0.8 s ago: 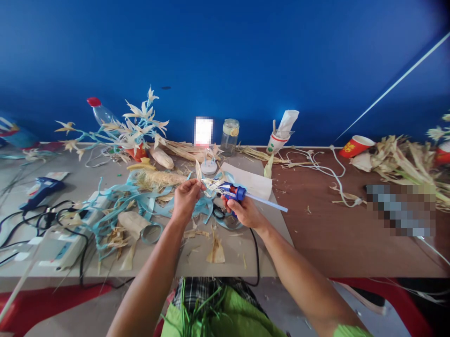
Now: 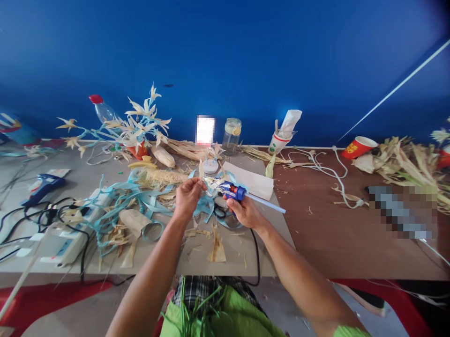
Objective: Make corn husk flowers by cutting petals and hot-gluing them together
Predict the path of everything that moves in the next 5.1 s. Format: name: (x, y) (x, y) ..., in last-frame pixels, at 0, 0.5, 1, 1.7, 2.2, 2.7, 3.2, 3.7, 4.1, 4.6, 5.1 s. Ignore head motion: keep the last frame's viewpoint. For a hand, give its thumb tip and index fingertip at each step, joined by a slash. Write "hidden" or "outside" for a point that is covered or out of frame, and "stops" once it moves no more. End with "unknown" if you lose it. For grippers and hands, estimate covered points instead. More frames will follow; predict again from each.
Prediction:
blue hot glue gun with red trigger: (233, 193) (234, 193) (234, 196) (243, 180) (247, 182) stops
pointed corn husk petal: (201, 169) (202, 170) (202, 169) (201, 170) (195, 168) (195, 167) (192, 167) (194, 168) (195, 167) (203, 170) (213, 176)
left hand: (204, 180)/(205, 187) (203, 180)/(205, 187) (203, 180)/(204, 186) (203, 180)/(202, 182) (198, 178)/(198, 179) (197, 177)/(198, 180) (194, 177)/(196, 179) (196, 177)/(196, 180) (197, 177)/(197, 180) (204, 180)/(204, 182) (214, 186)/(214, 186)
right hand: (227, 200)/(221, 202) (226, 200)/(222, 203) (228, 203)/(224, 199) (240, 191)/(243, 184) (244, 191)/(250, 189) (244, 189)/(250, 181) (206, 214)/(199, 220) (203, 213)/(200, 213) (203, 215)/(203, 217) (221, 190)/(218, 188) (222, 188)/(222, 178)

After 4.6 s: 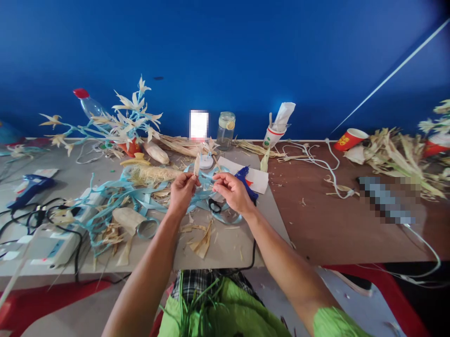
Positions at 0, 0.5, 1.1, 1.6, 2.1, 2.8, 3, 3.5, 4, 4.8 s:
pointed corn husk petal: (197, 166) (207, 171) (215, 172) (207, 170) (205, 170) (212, 170) (213, 171) (215, 172) stops
left hand: (198, 175)/(198, 178) (209, 181)/(209, 181) (214, 182)/(212, 187) (208, 179)/(206, 183) (206, 178)/(205, 183) (213, 181)/(210, 186) (212, 181)/(210, 185) (213, 184)/(212, 186) stops
right hand: (215, 185)/(212, 183) (217, 183)/(216, 173) (214, 186)/(214, 173) (213, 187)/(211, 186) (214, 185)/(211, 177) (214, 180)/(213, 186) (217, 180)/(215, 185) (217, 179)/(217, 185) (217, 178)/(218, 185) (219, 175)/(220, 186)

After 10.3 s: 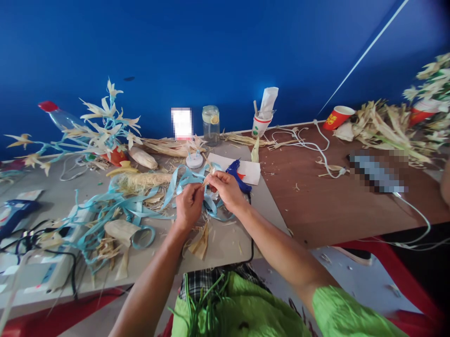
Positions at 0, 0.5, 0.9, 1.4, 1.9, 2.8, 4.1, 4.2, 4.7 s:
pointed corn husk petal: (208, 177) (209, 178) (207, 179) (206, 181) (204, 182) (197, 175) (203, 173) (203, 177) (164, 165)
right hand: (206, 176)/(210, 185) (207, 176)/(212, 184) (205, 180)/(209, 185) (206, 180)/(210, 183) (206, 179)/(210, 184) (200, 185)/(201, 185) (204, 183)/(205, 184) (204, 185)/(205, 181) (210, 178)/(208, 181)

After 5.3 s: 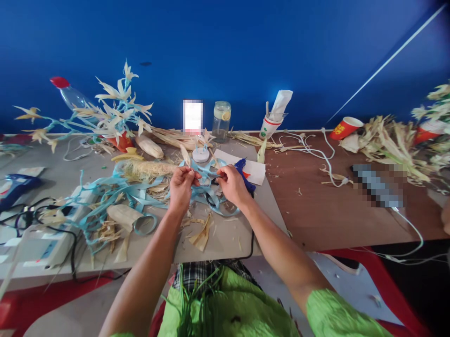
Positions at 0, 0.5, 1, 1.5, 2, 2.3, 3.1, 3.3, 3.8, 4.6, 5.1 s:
pointed corn husk petal: (185, 155) (196, 164) (197, 158) (192, 159) (193, 164) (190, 160) (190, 177) hidden hidden hidden hidden
wide rectangular corn husk piece: hidden hidden hidden (221, 172) (213, 168) (217, 166) (218, 165) (218, 166) (219, 163) (210, 167) (208, 169)
left hand: (196, 171)/(191, 171) (203, 174)/(199, 174) (202, 174)/(198, 175) (200, 173)/(196, 174) (203, 174)/(198, 173) (198, 174)/(194, 174) (198, 180)/(194, 173) (198, 180)/(195, 174) (190, 173)/(190, 170) (213, 178)/(209, 179) (213, 179)/(209, 181)
right hand: (217, 178)/(216, 178) (219, 184)/(220, 185) (221, 187)/(219, 188) (229, 172)/(229, 171) (217, 176)/(218, 167) (220, 174)/(220, 167) (220, 174)/(220, 168) (220, 174)/(220, 169) (221, 172)/(221, 167) (214, 176)/(214, 171) (212, 179)/(211, 178)

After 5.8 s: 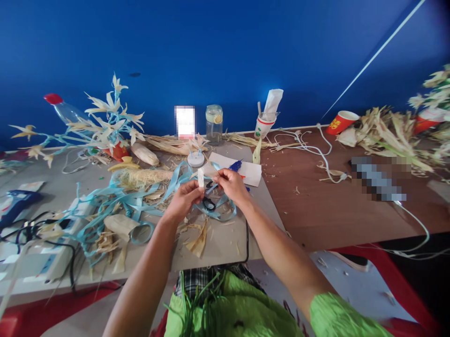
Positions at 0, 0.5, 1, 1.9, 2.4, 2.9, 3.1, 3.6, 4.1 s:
narrow corn husk strip: (200, 178) (185, 171) (183, 169) (186, 171) (173, 173) (169, 172) stops
black-handled scissors: (209, 199) (209, 199) (208, 200) (211, 194) (210, 194) (216, 191) (214, 189) (207, 192) (226, 171)
left hand: (205, 188)/(202, 193) (193, 180)/(189, 180) (191, 178)/(186, 179) (189, 178)/(187, 180) (176, 177)/(176, 177) (170, 177)/(170, 176) stops
right hand: (214, 178)/(215, 180) (219, 175)/(219, 170) (208, 201)/(211, 201) (215, 194)/(212, 192) (213, 196)/(210, 193) (224, 197)/(222, 195) (221, 195)/(216, 196) (215, 204)/(211, 205) (236, 181)/(231, 178)

